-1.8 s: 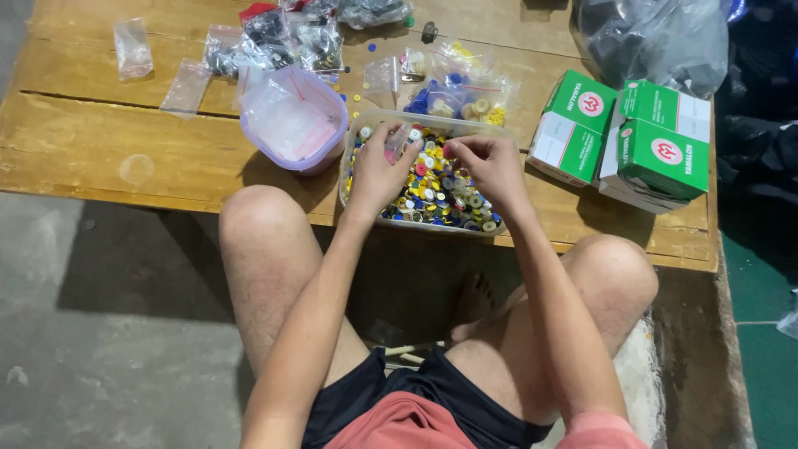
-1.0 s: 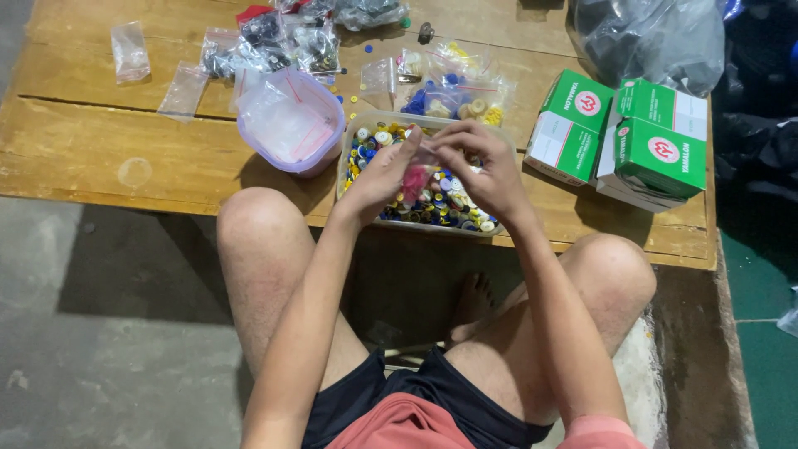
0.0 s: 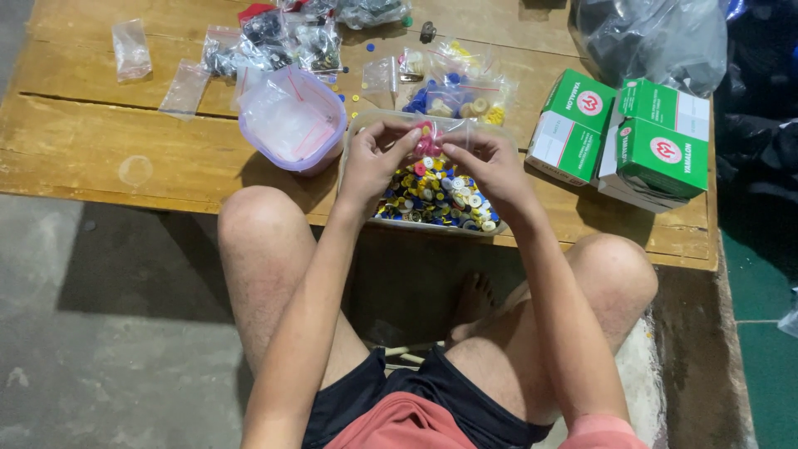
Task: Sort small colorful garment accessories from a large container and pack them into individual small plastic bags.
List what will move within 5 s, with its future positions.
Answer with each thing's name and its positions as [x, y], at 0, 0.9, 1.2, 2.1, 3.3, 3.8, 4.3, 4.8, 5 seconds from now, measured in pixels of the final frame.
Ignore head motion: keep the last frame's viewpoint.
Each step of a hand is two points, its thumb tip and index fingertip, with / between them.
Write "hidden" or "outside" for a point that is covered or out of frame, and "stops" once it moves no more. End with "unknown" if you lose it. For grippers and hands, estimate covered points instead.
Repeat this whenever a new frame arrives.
small clear zip bag of pink buttons: [434, 138] [434, 141] [434, 146] [434, 149] [429, 150] [435, 150] [424, 151] stops
left hand: [421, 129]/[416, 125] [420, 130]/[423, 124] [424, 145]/[428, 121] [428, 146]/[432, 132] [431, 154]/[434, 142] [430, 153]/[422, 145] [432, 148]/[425, 130] [429, 155]/[433, 143] [419, 150]/[415, 138]
right hand: [443, 147]/[439, 134] [436, 138]/[434, 127] [432, 145]/[433, 137] [448, 146]/[441, 141] [426, 154]/[431, 145] [441, 147]/[443, 151] [444, 147]/[435, 151] [429, 153]/[434, 141] [458, 130]/[457, 123]

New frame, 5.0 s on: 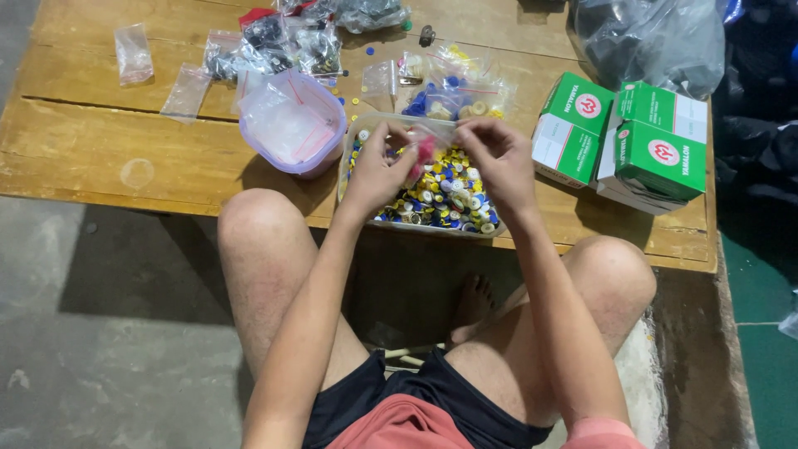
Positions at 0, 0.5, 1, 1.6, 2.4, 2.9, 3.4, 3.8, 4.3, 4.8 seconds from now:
small clear zip bag of pink buttons: [423, 147] [393, 148] [381, 151] [387, 149] [393, 162] [400, 167] [398, 164] [398, 160] [405, 159] [405, 158]
pink snap button: hidden hidden hidden hidden hidden [418, 188] [425, 169] [428, 161] stops
left hand: [418, 152]/[414, 140] [408, 137]/[406, 135] [381, 125]/[386, 113] [400, 143]/[398, 142] [409, 171]/[404, 159] [415, 181]/[412, 171] [417, 170]/[418, 159] [419, 159]/[423, 148] [425, 163]/[429, 144] [431, 169]/[433, 145]
right hand: [456, 132]/[456, 125] [419, 194]/[415, 178] [407, 200]/[399, 190] [407, 210]/[399, 213] [419, 194]/[422, 178] [421, 194]/[420, 186] [432, 180]/[430, 166] [435, 170]/[430, 158] [436, 169]/[435, 155] [432, 163]/[433, 142]

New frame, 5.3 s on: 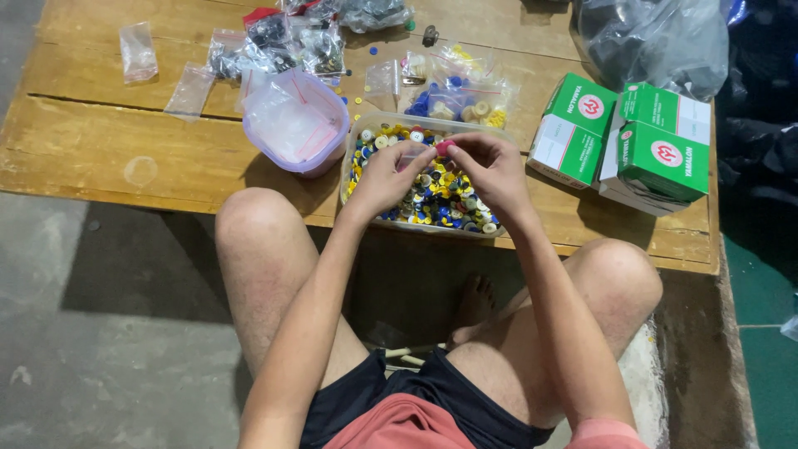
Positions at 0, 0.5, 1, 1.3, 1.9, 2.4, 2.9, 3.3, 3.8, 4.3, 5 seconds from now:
small clear zip bag of pink buttons: [408, 158] [415, 174] [411, 162] [408, 171] [388, 170] [403, 168] [395, 155] [395, 165] [367, 151] [355, 148] [369, 145]
left hand: [438, 154]/[440, 152] [430, 190]/[443, 171] [419, 140]/[416, 134] [403, 137]/[410, 126] [413, 179]/[374, 147] [432, 184]/[416, 164] [424, 148]/[415, 147] [378, 119]/[411, 149] [332, 102]/[388, 125] [312, 97]/[376, 113] [336, 107]/[378, 111]
right hand: [446, 147]/[444, 136] [424, 169]/[420, 163] [462, 218]/[460, 211] [453, 182]/[448, 180] [419, 211]/[441, 148] [438, 193]/[443, 159] [448, 177]/[436, 149] [439, 169]/[429, 154] [398, 211]/[395, 164] [379, 203]/[368, 177] [439, 172]/[438, 157]

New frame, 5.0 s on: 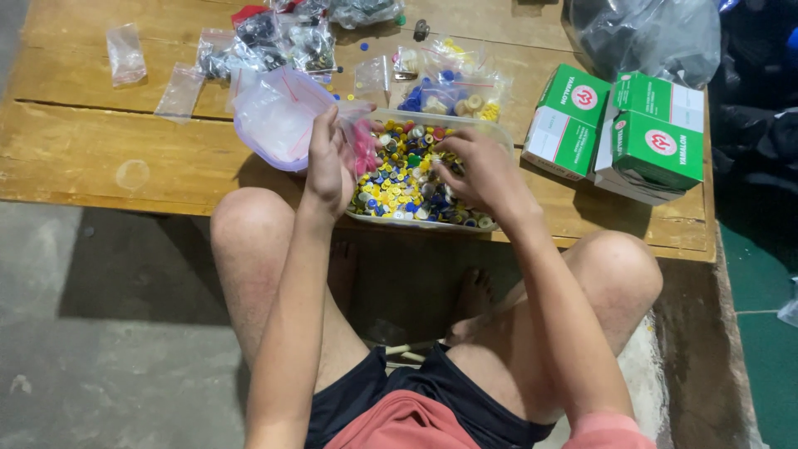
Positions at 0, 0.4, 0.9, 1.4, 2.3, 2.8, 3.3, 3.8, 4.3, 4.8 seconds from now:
small clear zip bag of pink buttons: [363, 142] [364, 140] [378, 145] [393, 138] [348, 137] [350, 138] [361, 139] [387, 137] [383, 141] [397, 148]
reddish pink button: [439, 132] [437, 133] [417, 127] hidden hidden hidden hidden hidden hidden hidden
pink snap button: hidden hidden hidden hidden hidden hidden [385, 134] [411, 138] [407, 139] [415, 151]
left hand: [328, 104]/[370, 107] [347, 106]/[382, 113] [371, 112]/[396, 134] [409, 141]/[401, 119] [327, 102]/[359, 107] [332, 104]/[364, 113] [387, 142]/[377, 121] [414, 139]/[406, 128] [413, 140]/[406, 128] [409, 153]/[411, 148]
right hand: [434, 167]/[432, 153] [431, 145]/[433, 138] [425, 129]/[419, 120] [420, 118]/[414, 110] [376, 150]/[370, 141] [376, 152]/[382, 147] [386, 135]/[391, 140] [432, 138]/[417, 122] [432, 157]/[428, 119] [421, 155]/[420, 133]

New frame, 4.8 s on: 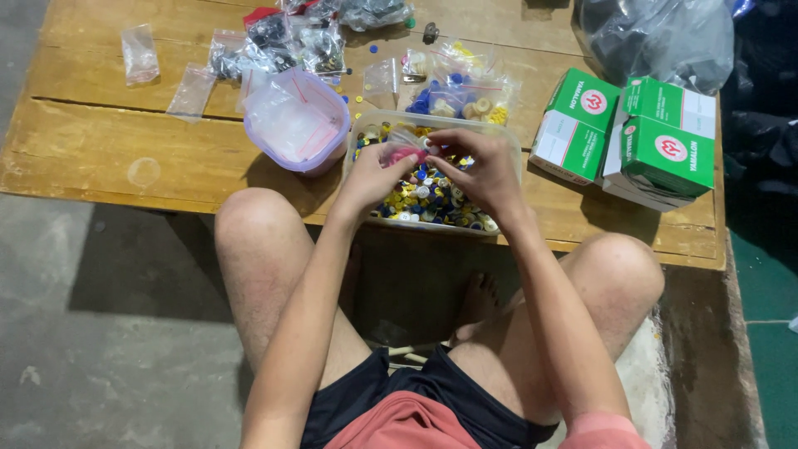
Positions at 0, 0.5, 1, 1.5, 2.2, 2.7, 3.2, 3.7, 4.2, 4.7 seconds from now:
small clear zip bag of pink buttons: [403, 150] [399, 146] [394, 140] [396, 142] [395, 143] [398, 142] [414, 148] [415, 152] [380, 146] [377, 134]
pink snap button: [420, 153] [420, 149] [414, 144] [417, 147] [418, 149] [426, 146] [450, 123] [430, 145] hidden hidden
left hand: [415, 155]/[416, 150] [416, 147]/[417, 144] [409, 137]/[413, 137] [412, 137]/[415, 138] [417, 139]/[421, 139] [421, 143]/[419, 140] [411, 125]/[435, 143] [435, 166]/[434, 119] [399, 121]/[386, 107] [354, 100]/[378, 93]
right hand: [427, 158]/[426, 136] [429, 159]/[421, 145] [427, 153]/[416, 145] [423, 157]/[426, 152] [431, 154]/[426, 150] [425, 152]/[427, 132] [448, 123]/[450, 113] [439, 139]/[426, 138] [445, 162]/[462, 141] [441, 165]/[421, 138]

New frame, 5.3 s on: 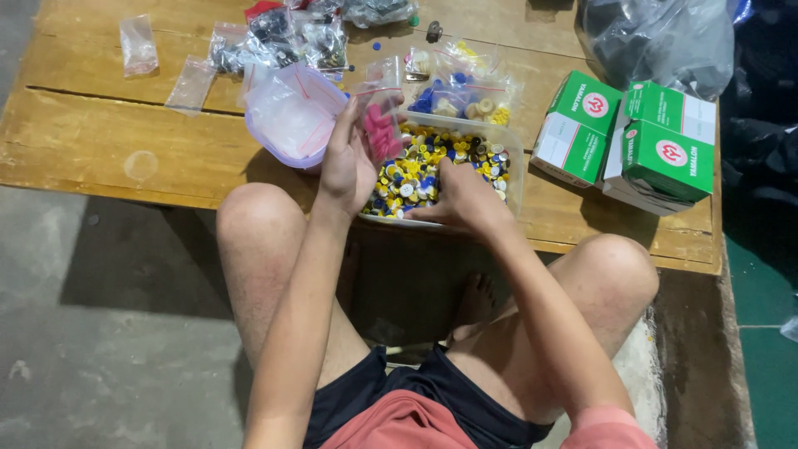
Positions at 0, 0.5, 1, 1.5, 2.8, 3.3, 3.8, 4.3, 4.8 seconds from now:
small clear zip bag of pink buttons: [380, 126] [382, 127] [388, 131] [408, 151] [372, 135] [383, 138] [386, 139] [390, 143] [399, 147]
left hand: [351, 100]/[382, 85] [355, 96]/[381, 77] [372, 99]/[397, 84] [418, 126]/[426, 111] [361, 97]/[384, 105] [366, 99]/[387, 103] [386, 111]/[391, 111] [394, 118]/[399, 119] [410, 127]/[407, 123]
right hand: [403, 219]/[443, 188] [437, 170]/[440, 142] [428, 177]/[446, 173] [459, 123]/[461, 114] [448, 198]/[436, 175] [439, 167]/[475, 145] [447, 153]/[456, 142] [447, 188]/[439, 150] [467, 151]/[464, 150]

